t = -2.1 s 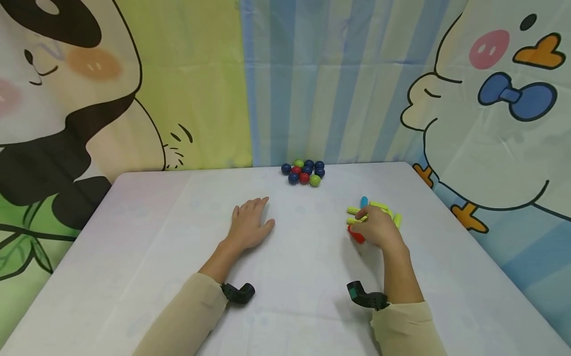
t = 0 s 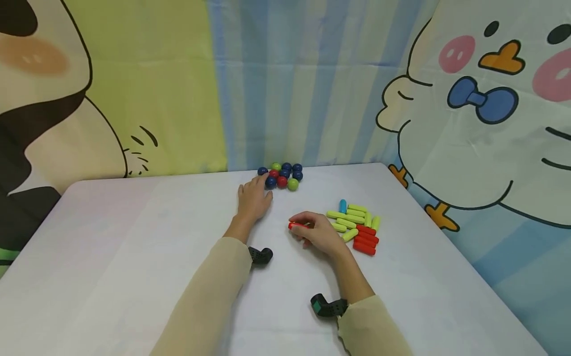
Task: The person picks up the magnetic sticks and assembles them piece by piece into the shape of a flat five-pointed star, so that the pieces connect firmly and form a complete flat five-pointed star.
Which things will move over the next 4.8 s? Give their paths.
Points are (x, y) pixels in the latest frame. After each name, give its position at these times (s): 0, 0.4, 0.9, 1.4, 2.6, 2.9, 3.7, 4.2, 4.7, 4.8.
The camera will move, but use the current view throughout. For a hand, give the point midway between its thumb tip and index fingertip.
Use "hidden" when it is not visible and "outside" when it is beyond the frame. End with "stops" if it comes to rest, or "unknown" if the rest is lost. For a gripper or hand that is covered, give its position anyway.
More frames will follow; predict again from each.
red magnetic stick: (298, 226) (297, 226) (297, 226) (296, 226) (278, 232) (275, 232) (270, 222) (259, 220) (252, 219) (252, 219)
dark blue magnetic ball: (270, 183) (270, 183) (263, 192) (256, 210) (258, 234) (258, 235) (264, 239) (266, 237) stops
left hand: (266, 182) (269, 182) (264, 190) (256, 210) (259, 235) (259, 235) (267, 242) (266, 239) stops
right hand: (288, 226) (288, 226) (288, 226) (289, 225) (271, 232) (269, 232) (276, 217) (272, 222) (302, 209) (310, 208)

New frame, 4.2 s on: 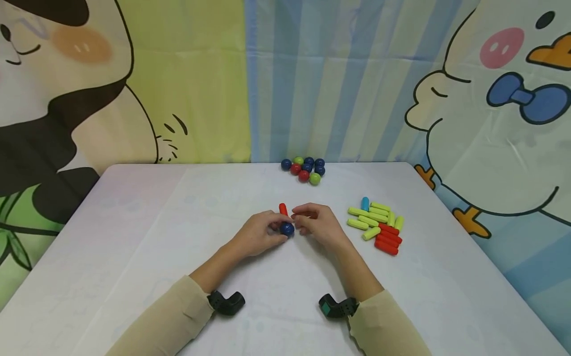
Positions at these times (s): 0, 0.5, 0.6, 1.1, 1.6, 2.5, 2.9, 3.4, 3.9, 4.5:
dark blue magnetic ball: (287, 229) (284, 227) (284, 227) (285, 227) (284, 227) (282, 227) (282, 227) (281, 226) (280, 225) (276, 222)
lime green magnetic stick: (358, 224) (358, 224) (358, 224) (358, 224) (352, 222) (326, 214) (306, 222) (299, 225) (296, 224) (293, 221)
left hand: (287, 232) (286, 230) (285, 230) (285, 229) (285, 230) (284, 228) (283, 228) (283, 228) (281, 225) (276, 222)
right hand: (293, 215) (324, 204) (332, 203) (349, 218) (347, 223) (318, 213) (300, 221) (293, 225) (296, 224) (312, 197)

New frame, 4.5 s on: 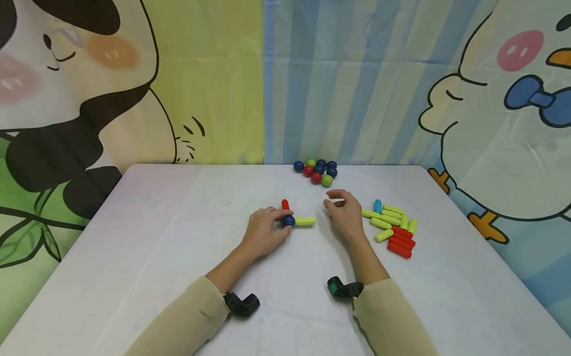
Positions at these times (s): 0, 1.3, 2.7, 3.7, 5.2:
green magnetic ball: (327, 180) (325, 184) (327, 202) (325, 218) (322, 222)
right hand: (324, 198) (326, 185) (325, 200) (319, 217) (366, 214)

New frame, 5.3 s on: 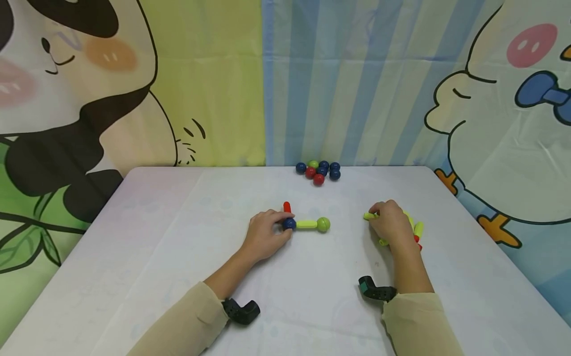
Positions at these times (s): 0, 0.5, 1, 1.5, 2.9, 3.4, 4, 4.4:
dark blue magnetic ball: (290, 224) (290, 225) (290, 225) (290, 226) (285, 223) (277, 219) (274, 215) (273, 215)
lime green magnetic stick: (307, 224) (307, 224) (307, 224) (307, 224) (303, 230) (291, 232) (283, 232) (283, 232)
green magnetic ball: (323, 224) (323, 224) (323, 224) (323, 224) (319, 235) (302, 244) (292, 245) (292, 245)
lime green magnetic stick: (371, 216) (370, 211) (357, 202) (334, 212) (324, 222) (314, 236) (308, 239) (308, 239)
right hand: (370, 218) (370, 207) (355, 196) (333, 206) (323, 215) (317, 229) (321, 202) (318, 183)

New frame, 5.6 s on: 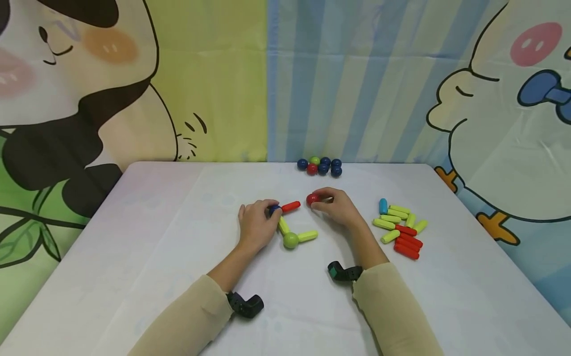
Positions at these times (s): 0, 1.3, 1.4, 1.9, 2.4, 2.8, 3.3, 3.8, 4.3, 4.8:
red magnetic stick: (291, 207) (291, 207) (291, 207) (291, 207) (291, 207) (291, 207) (291, 207) (291, 207) (291, 207) (289, 221)
dark blue magnetic ball: (275, 211) (274, 213) (274, 214) (273, 212) (273, 212) (272, 213) (273, 214) (273, 214) (273, 214) (280, 236)
lime green magnetic stick: (284, 226) (284, 226) (284, 226) (284, 226) (284, 226) (284, 226) (284, 226) (284, 226) (284, 226) (298, 244)
green magnetic ball: (291, 240) (291, 240) (291, 240) (291, 240) (291, 240) (291, 240) (291, 240) (291, 240) (291, 240) (316, 252)
lime green magnetic stick: (308, 235) (308, 235) (308, 235) (308, 235) (308, 235) (308, 235) (308, 235) (308, 235) (308, 235) (323, 238)
red magnetic ball: (312, 200) (302, 201) (302, 201) (302, 201) (302, 201) (302, 201) (302, 201) (302, 201) (302, 201) (296, 209)
light blue magnetic stick: hidden hidden hidden hidden (378, 202) (372, 190) (344, 190) (322, 198) (315, 202) (310, 206)
right hand: (311, 199) (344, 184) (353, 184) (379, 199) (378, 203) (370, 190) (341, 189) (321, 198) (316, 201) (310, 203)

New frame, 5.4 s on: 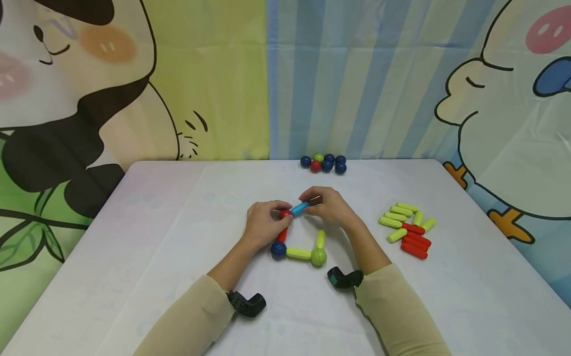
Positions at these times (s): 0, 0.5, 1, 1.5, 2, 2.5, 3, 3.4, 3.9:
dark blue magnetic ball: (341, 168) (341, 168) (341, 168) (342, 170) (343, 173) (344, 178) (332, 192) (317, 197) (309, 202)
right hand: (300, 206) (318, 189) (339, 172) (341, 171) (341, 172) (341, 175) (331, 189) (315, 196) (311, 198)

